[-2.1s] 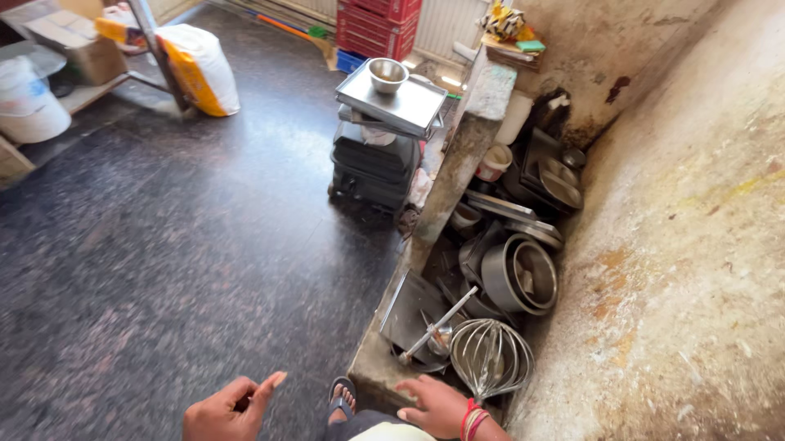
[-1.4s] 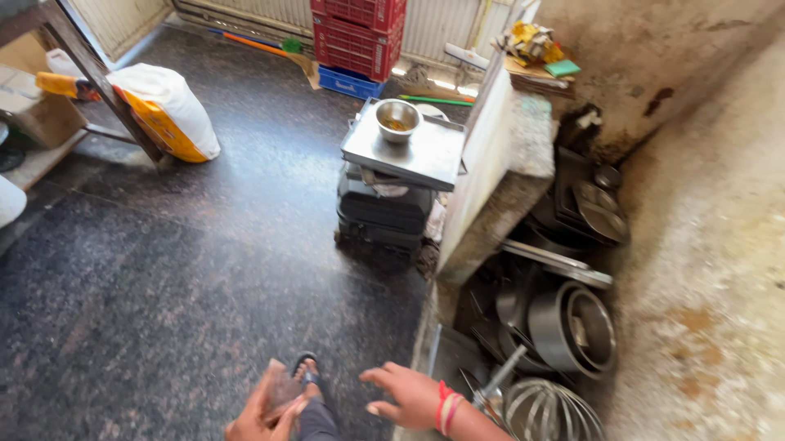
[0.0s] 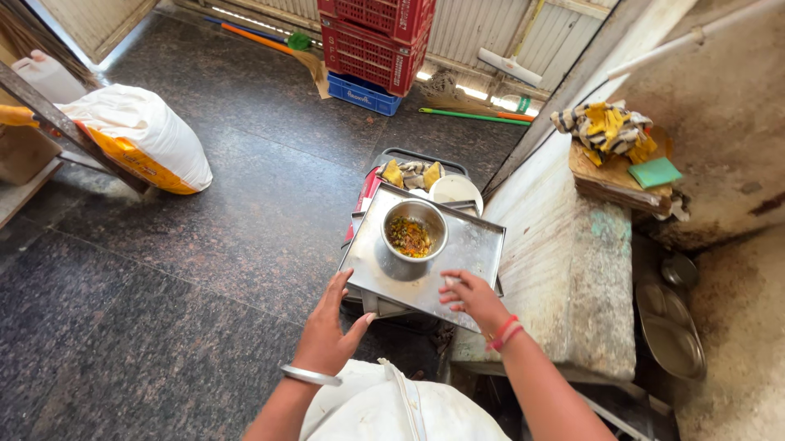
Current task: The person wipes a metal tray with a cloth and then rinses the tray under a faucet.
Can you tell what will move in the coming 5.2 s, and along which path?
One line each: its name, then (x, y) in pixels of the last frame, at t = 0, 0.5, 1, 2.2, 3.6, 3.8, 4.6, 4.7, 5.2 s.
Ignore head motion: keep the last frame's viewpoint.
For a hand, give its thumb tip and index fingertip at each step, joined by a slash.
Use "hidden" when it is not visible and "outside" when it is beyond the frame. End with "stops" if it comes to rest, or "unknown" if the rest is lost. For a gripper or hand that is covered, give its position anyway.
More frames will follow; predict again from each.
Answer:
small steel bowl with yellow food: (413, 230) (428, 240) (514, 231) (448, 210) (394, 183) (396, 187) (381, 171) stops
left hand: (369, 316)/(346, 269) (372, 254)/(360, 211) (413, 226)/(408, 186) (360, 289)/(334, 256) unknown
right hand: (451, 283)/(444, 277) (447, 258)/(446, 257) (533, 260)/(533, 251) (472, 222)/(468, 215) (411, 175)/(420, 169) (412, 176)/(427, 164) (348, 237)/(346, 236) (356, 239)/(355, 217) (295, 185)/(298, 179)

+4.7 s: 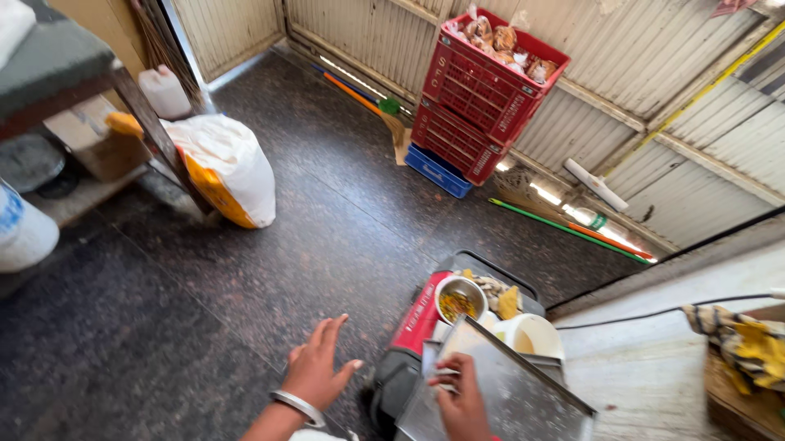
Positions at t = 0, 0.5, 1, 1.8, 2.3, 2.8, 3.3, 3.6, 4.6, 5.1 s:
red crate of bagged bread: (497, 74) (497, 74) (497, 74) (497, 74) (497, 74) (497, 74) (503, 70) (498, 81) (493, 85) (481, 81)
left hand: (354, 362)/(341, 312) (279, 267)/(266, 240) (337, 189)/(326, 158) (401, 98)/(393, 79) (448, 41)/(446, 32) (443, 54)/(433, 51) (465, 19)/(449, 9) (468, 17)/(454, 27) (451, 9)/(446, 29) (435, 19)/(429, 33)
right hand: (440, 389)/(445, 363) (377, 292)/(380, 285) (437, 248)/(439, 245) (444, 109)/(444, 108) (494, 93)/(494, 94) (555, 67)/(562, 71) (559, 62)/(572, 70) (558, 68)/(569, 78) (572, 77)/(558, 88) (563, 71)/(555, 87)

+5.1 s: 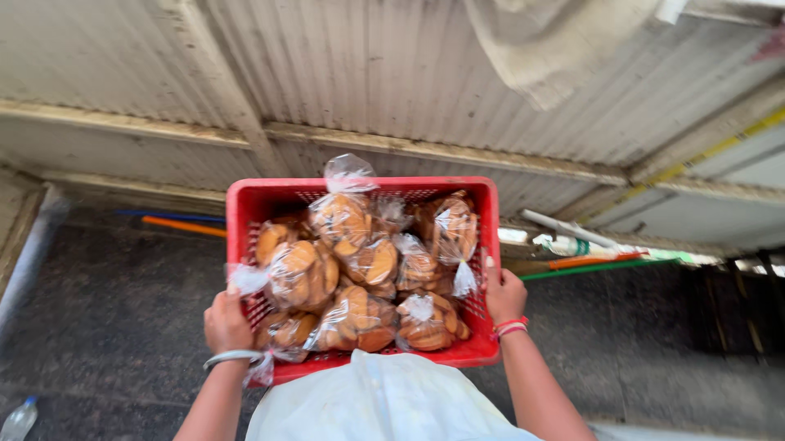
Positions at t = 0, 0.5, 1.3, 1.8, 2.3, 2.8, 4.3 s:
red crate of bagged bread: (364, 276) (383, 358) (554, 423) (619, 350) (549, 293) (544, 293) (530, 287)
left hand: (229, 290)/(236, 300) (247, 365)/(262, 376) (428, 349)/(431, 359) (507, 289)/(523, 301) (475, 263)/(473, 277) (482, 277)/(465, 288) (405, 323)/(389, 323)
right hand: (489, 261)/(486, 281) (514, 371)/(513, 387) outside (754, 364)/(731, 376) (641, 288)/(624, 297) (610, 288)/(614, 290) (488, 310)/(478, 311)

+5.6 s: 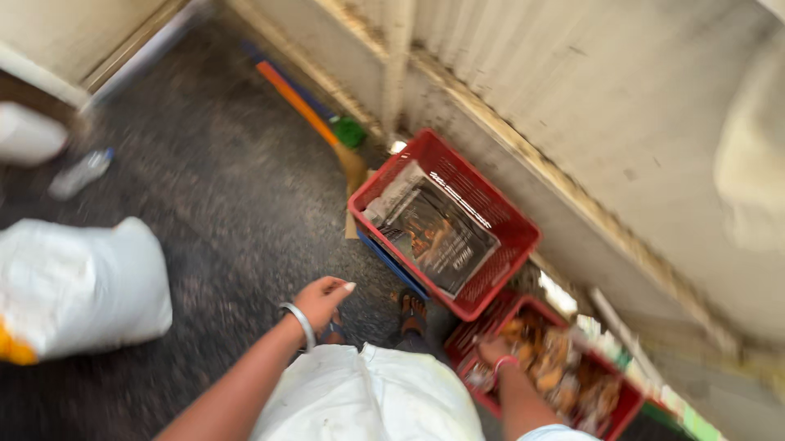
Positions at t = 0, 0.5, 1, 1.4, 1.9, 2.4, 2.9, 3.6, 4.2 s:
red crate lined with newspaper: (442, 225) (453, 223) (438, 214) (410, 227) (318, 269) outside outside outside outside
left hand: (349, 287)/(346, 287) (347, 358)/(342, 359) (338, 431)/(338, 432) (305, 430)/(309, 427) outside outside outside outside outside
right hand: (469, 331)/(472, 338) (496, 285)/(496, 291) (469, 287)/(471, 289) (416, 259)/(409, 261) (332, 288)/(326, 293) (210, 439)/outside outside outside outside

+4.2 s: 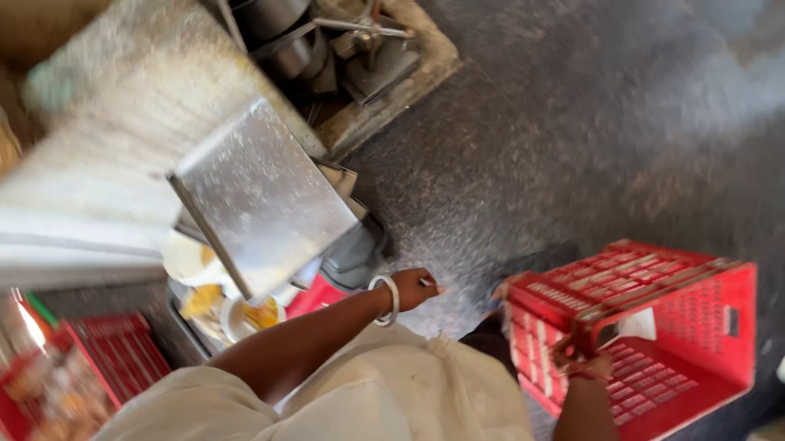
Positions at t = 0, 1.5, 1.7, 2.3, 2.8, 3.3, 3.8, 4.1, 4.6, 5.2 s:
red crate lined with newspaper: (632, 337) (499, 154) stops
rectangular metal tray: (261, 200) (261, 200) (261, 200) (261, 200) (261, 200) (261, 200) (261, 200) (261, 200) (162, 88) (158, 103)
left hand: (443, 291)/(432, 286) (434, 400)/(422, 390) (424, 387)/(418, 381) (421, 251)/(417, 253) (374, 179)/(374, 183) (254, 58)/(264, 62) (232, 149)/(239, 152) (216, 68)/(223, 79) (246, 166)/(256, 196) (262, 189)/(254, 204)
right hand: (587, 341)/(592, 317) (522, 325)/(502, 318) (516, 310)/(497, 300) (475, 195)/(459, 189) (427, 100)/(419, 104) (310, 14)/(310, 30) (222, 2)/(245, 4) outside (221, 2)/(232, 14) (208, 59)/(207, 60)

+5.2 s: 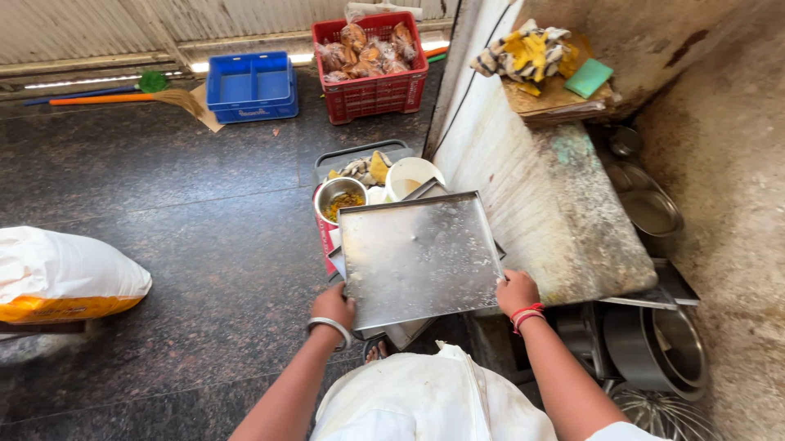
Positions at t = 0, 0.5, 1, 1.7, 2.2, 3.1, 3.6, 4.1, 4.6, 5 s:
rectangular metal tray: (421, 260) (411, 257) (495, 227) (462, 254) (421, 279) outside hidden hidden hidden hidden
left hand: (351, 300)/(345, 285) (340, 274)/(334, 277) (377, 251)/(380, 253) (355, 378)/(344, 375) outside outside outside outside outside outside
right hand: (498, 279)/(501, 275) (493, 270)/(500, 266) (590, 254)/(575, 251) (527, 250)/(521, 247) (471, 267)/(476, 250) outside outside outside outside outside

